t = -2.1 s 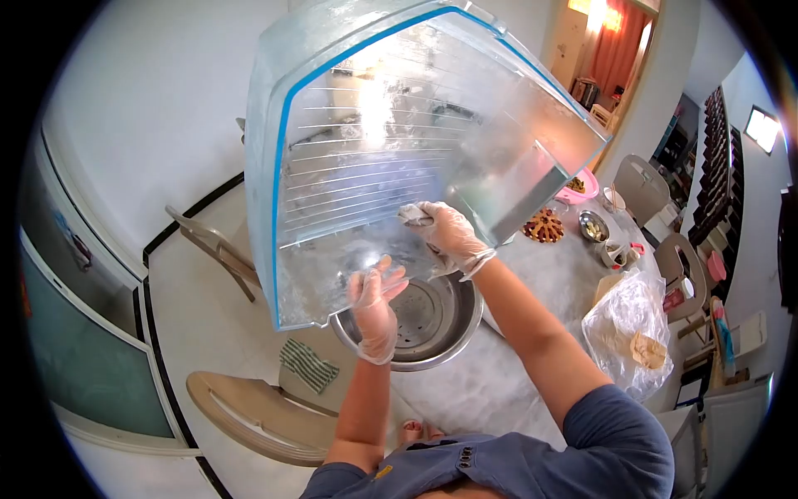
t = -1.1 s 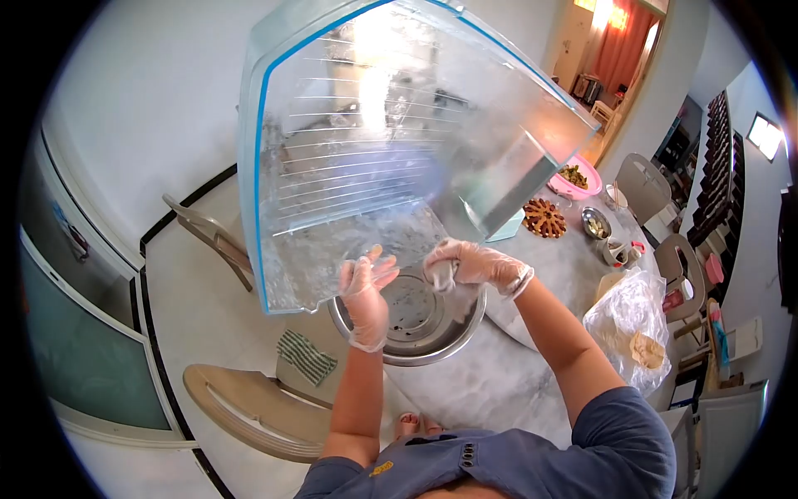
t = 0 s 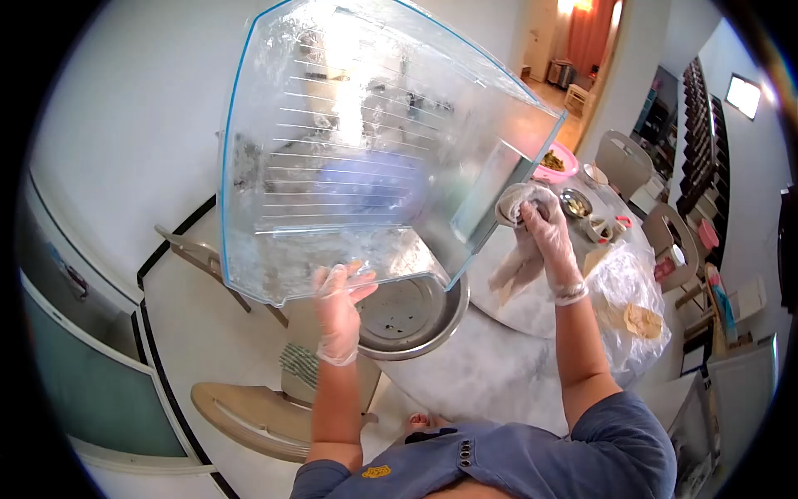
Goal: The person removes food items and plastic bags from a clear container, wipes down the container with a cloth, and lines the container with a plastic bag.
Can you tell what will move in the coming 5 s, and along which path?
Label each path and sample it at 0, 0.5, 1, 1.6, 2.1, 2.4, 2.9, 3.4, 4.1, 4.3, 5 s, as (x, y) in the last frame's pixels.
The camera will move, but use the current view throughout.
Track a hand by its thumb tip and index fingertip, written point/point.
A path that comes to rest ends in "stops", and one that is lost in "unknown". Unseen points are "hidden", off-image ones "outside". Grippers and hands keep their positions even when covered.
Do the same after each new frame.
clear blue plastic fridge drawer: (368, 150) (499, 218) (575, 287) (547, 343) (541, 339) (533, 342) (533, 348) (534, 354) (517, 355) stops
grey-white wiping cloth: (517, 231) (572, 343) (583, 418) (572, 430) (568, 432) (603, 431) (648, 279) (557, 239) (542, 250) stops
brown paper piece: (642, 322) (642, 322) (642, 322) (642, 322) (642, 322) (642, 322) (642, 322) (642, 322) (641, 323) (631, 328) (627, 332)
left hand: (341, 268)/(345, 271) (417, 292)/(414, 296) (523, 313)/(516, 316) (510, 348)/(501, 349) (507, 334)/(497, 338) (502, 336)/(491, 341) (497, 342)/(489, 353) (500, 345)/(494, 356) (495, 342)/(489, 352) (487, 343)/(482, 353) (508, 325)/(492, 343)
right hand: (522, 205)/(526, 192) (592, 335)/(584, 326) (617, 413)/(608, 414) (611, 426)/(600, 422) (603, 420)/(590, 420) (633, 417)/(621, 415) (671, 279)/(665, 275) (593, 235)/(591, 224) (645, 335)/(651, 328) (642, 338)/(642, 332) (663, 325)/(661, 329)

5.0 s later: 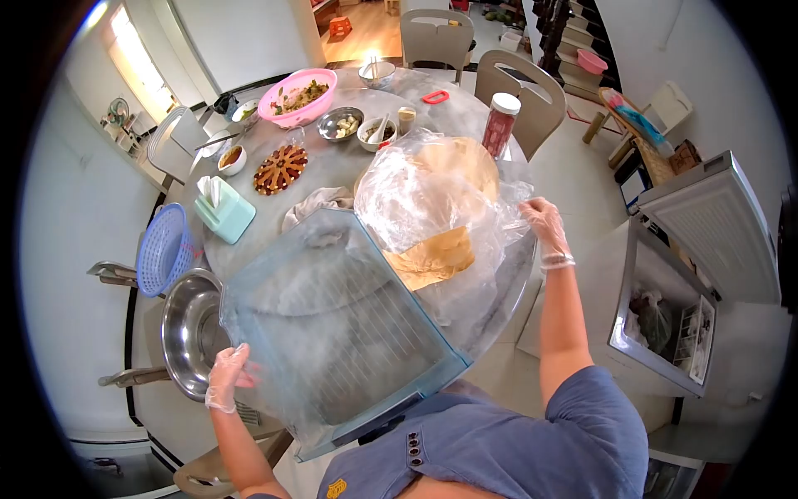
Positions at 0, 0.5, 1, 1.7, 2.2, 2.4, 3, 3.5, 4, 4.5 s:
clear plastic bag: (480, 243) (489, 225) (511, 156) (404, 251) (329, 338) (307, 346) (321, 328) (334, 330) (344, 329) (344, 313)
left hand: (244, 344)/(247, 364) (271, 325)/(256, 336) (302, 327)/(283, 331) (308, 294)/(348, 289) (309, 338)/(331, 339) (284, 345)/(304, 329) (312, 345)/(303, 314) (308, 315)/(308, 307) (306, 300)/(284, 278) (347, 396)/(359, 351)
right hand: (511, 210)/(519, 211) (520, 177)/(522, 175) (566, 106)/(571, 97) (459, 205)/(442, 176) (369, 358)/(346, 330) (358, 362)/(339, 337) (360, 370)/(330, 337) (376, 349)/(373, 333) (363, 320)/(342, 266) (388, 255)/(383, 239)

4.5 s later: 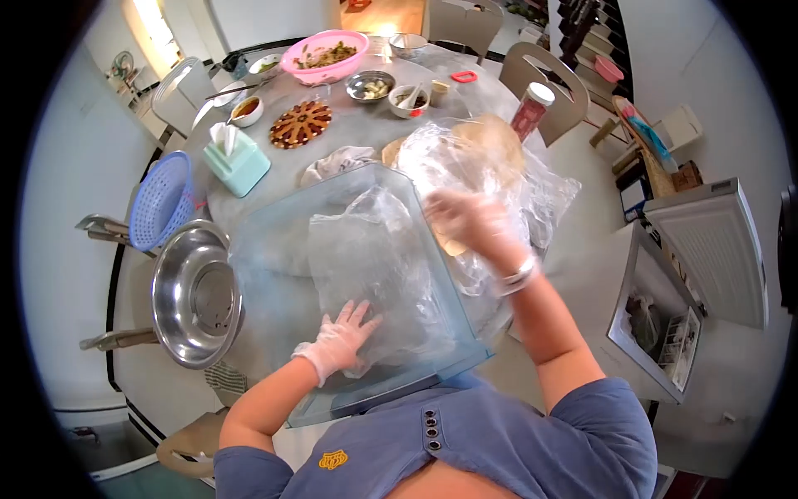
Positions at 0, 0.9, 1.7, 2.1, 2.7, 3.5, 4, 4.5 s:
clear plastic bag: (377, 274) (364, 300) stops
translucent white plastic bag: (546, 197) (578, 170) (299, 292) (319, 292) (325, 298) (329, 301) (328, 302) (326, 296)
left hand: (362, 366)/(378, 318) (369, 368)/(371, 340) (191, 307)/(187, 289) (315, 348)/(319, 323) (320, 372)/(314, 335) (321, 300)/(317, 251) (305, 290)/(292, 241) (319, 360)/(328, 315)
right hand: (437, 216)/(432, 200) (623, 178)/(622, 173) (357, 385)/(347, 386) (349, 386)/(337, 379) (353, 338)/(312, 304) (419, 267)/(415, 240) (409, 347)/(388, 340) (375, 282)/(351, 248)

